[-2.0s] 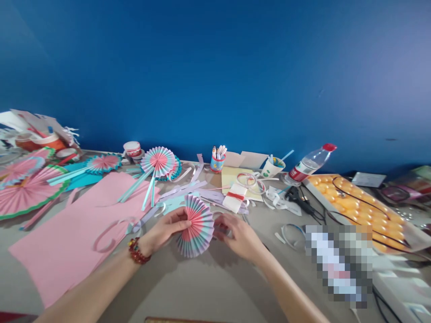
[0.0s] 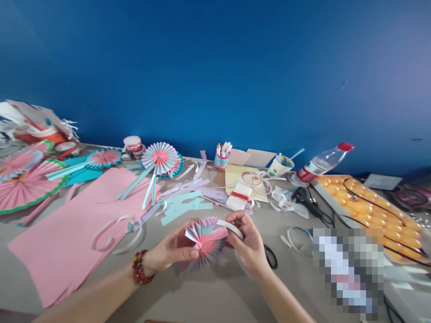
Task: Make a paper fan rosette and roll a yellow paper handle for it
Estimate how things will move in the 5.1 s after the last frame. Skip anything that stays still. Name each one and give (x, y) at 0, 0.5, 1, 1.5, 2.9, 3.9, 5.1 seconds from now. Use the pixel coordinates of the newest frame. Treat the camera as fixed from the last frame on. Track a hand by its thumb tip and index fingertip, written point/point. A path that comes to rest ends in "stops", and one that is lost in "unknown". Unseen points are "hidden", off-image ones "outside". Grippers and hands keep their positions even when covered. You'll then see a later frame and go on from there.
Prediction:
pink, blue and lilac pleated paper rosette: (204, 240) (207, 244) (202, 242) (205, 252) (199, 249) (202, 238) (207, 248)
white double-sided tape roll: (230, 230) (227, 229) (227, 228) (226, 229) (227, 227) (226, 214) (220, 233)
left hand: (199, 253)/(207, 227) (203, 253)/(212, 235) (202, 248)/(205, 235) (203, 257)/(209, 234) (196, 247)/(200, 254) (192, 243)/(200, 246) (198, 233)/(195, 239)
right hand: (225, 229)/(229, 224) (223, 227)/(228, 224) (225, 228)/(228, 223) (224, 230)/(226, 224) (225, 225)/(227, 223) (234, 225)/(231, 217) (220, 240)/(221, 244)

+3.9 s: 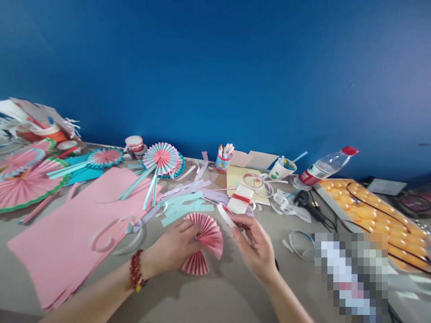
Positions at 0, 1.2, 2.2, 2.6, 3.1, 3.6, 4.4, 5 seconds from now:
pink, blue and lilac pleated paper rosette: (202, 240) (208, 252) (208, 252) (208, 252) (208, 252) (208, 252) (205, 248) (206, 247)
white double-sided tape roll: (228, 217) (221, 237) (226, 232) (229, 230) (237, 226) (262, 244) (267, 246) (267, 246)
short strip of white tape: hidden hidden hidden (229, 238) (227, 234) (213, 229) (239, 223) (218, 216)
left hand: (192, 246)/(201, 249) (199, 236)/(196, 242) (204, 247)/(207, 253) (211, 240)/(214, 244) (206, 230)/(205, 235) (199, 227)/(193, 232) (203, 239)/(201, 223) (198, 247)/(205, 232)
right hand: (235, 229)/(232, 220) (221, 243)/(221, 247) (236, 240)/(236, 252) (244, 237)/(239, 245) (256, 234)/(252, 240) (254, 248)/(254, 237) (254, 232)/(253, 234) (221, 256)/(218, 228)

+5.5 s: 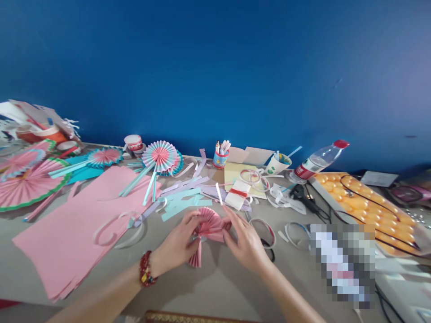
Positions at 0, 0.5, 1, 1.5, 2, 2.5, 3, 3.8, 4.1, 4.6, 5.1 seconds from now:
pink, blue and lilac pleated paper rosette: (205, 231) (203, 233) (205, 241) (203, 242) (200, 255) (200, 258) (200, 256) stops
short strip of white tape: (219, 194) (207, 187) (230, 180) (234, 178) (230, 180) (229, 180) (215, 254) (208, 240) stops
left hand: (195, 238)/(210, 220) (210, 231)/(209, 206) (209, 241)/(207, 205) (212, 233)/(216, 232) (209, 233)/(216, 239) (209, 236)/(215, 239) (210, 232)/(214, 238) stops
right hand: (228, 230)/(221, 205) (220, 227)/(213, 199) (209, 230)/(228, 190) (218, 221)/(232, 189) (213, 226)/(228, 192) (217, 225)/(228, 193) (224, 240)/(229, 243) (216, 230)/(220, 233) (216, 228)/(221, 232) (214, 228)/(219, 231) (212, 230)/(216, 228)

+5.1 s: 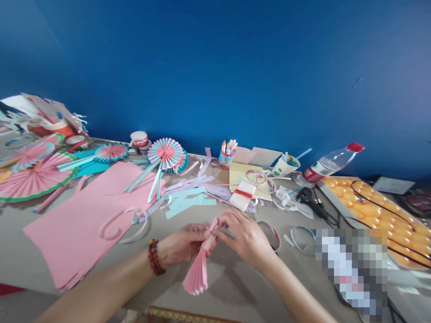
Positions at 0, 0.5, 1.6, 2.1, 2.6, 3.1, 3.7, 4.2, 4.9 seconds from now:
pink, blue and lilac pleated paper rosette: (203, 254) (203, 257) (206, 240) (207, 230) (208, 229) stops
short strip of white tape: (209, 242) (211, 245) (214, 232) (213, 228) hidden hidden hidden hidden hidden
left hand: (212, 232)/(218, 235) (212, 238)/(219, 239) (216, 238)/(211, 245) (210, 230)/(208, 241) (207, 230)/(208, 243) (207, 233)/(203, 243) (208, 232)/(202, 243) (207, 233)/(203, 244) (208, 225)/(210, 227)
right hand: (216, 231)/(220, 228) (218, 232)/(217, 210) (221, 220)/(224, 204) (225, 225)/(226, 214) (214, 229)/(210, 227) (215, 230)/(209, 227) (216, 230)/(210, 228) (216, 232)/(211, 233) (243, 212)/(240, 205)

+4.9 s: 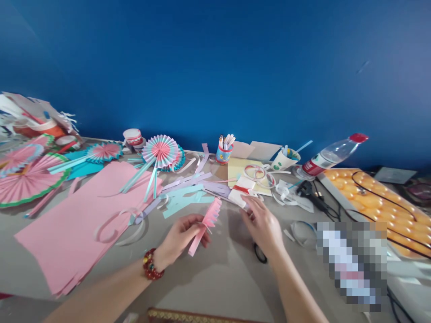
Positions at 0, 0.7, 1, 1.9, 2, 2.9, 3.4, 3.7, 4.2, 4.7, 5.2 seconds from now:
pink, blue and lilac pleated paper rosette: (205, 225) (208, 233) (211, 215) (216, 237) (217, 239) (217, 239) (217, 238) (218, 239) (218, 239) (216, 235) (215, 235)
left hand: (206, 224)/(209, 226) (205, 221)/(207, 223) (182, 206)/(202, 214) (207, 238)/(207, 232) (207, 239)/(209, 232) (205, 238)/(206, 229) (204, 235)/(206, 228) (205, 239)/(207, 231) (207, 238)/(209, 231) (206, 233)/(211, 226) (203, 228)/(209, 225)
right hand: (243, 209)/(239, 202) (223, 233)/(216, 226) (218, 227)/(220, 220) (232, 241)/(226, 228) (232, 242)/(229, 229) (241, 240)/(235, 224) (240, 250)/(244, 217) (244, 245)/(244, 216) (246, 239)/(238, 211) (233, 248)/(235, 196) (223, 263)/(232, 200)

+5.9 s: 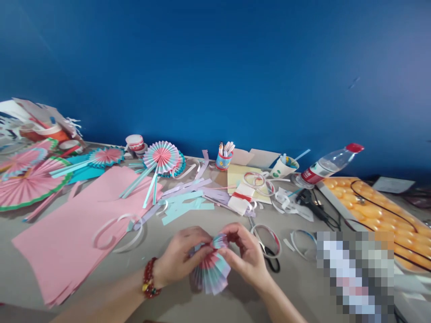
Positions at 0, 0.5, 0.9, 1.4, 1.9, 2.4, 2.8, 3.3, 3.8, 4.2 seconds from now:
pink, blue and lilac pleated paper rosette: (211, 264) (205, 267) (207, 279) (206, 269) (209, 233) (209, 231) (209, 234) (210, 232) (211, 240) (210, 239)
left hand: (210, 249)/(215, 251) (208, 246)/(210, 254) (211, 252)/(211, 257) (209, 243)/(212, 251) (205, 232)/(207, 222) (206, 234)/(207, 222) (206, 236)/(209, 226) (205, 231)/(209, 227) (209, 238)/(212, 233) (209, 237)/(213, 233)
right hand: (220, 250)/(222, 237) (222, 251)/(218, 237) (222, 248)/(219, 246) (225, 239)/(224, 237) (236, 230)/(222, 211) (220, 234)/(219, 225) (223, 232)/(221, 221) (222, 229)/(222, 228) (223, 225)/(226, 228) (225, 226)/(226, 230)

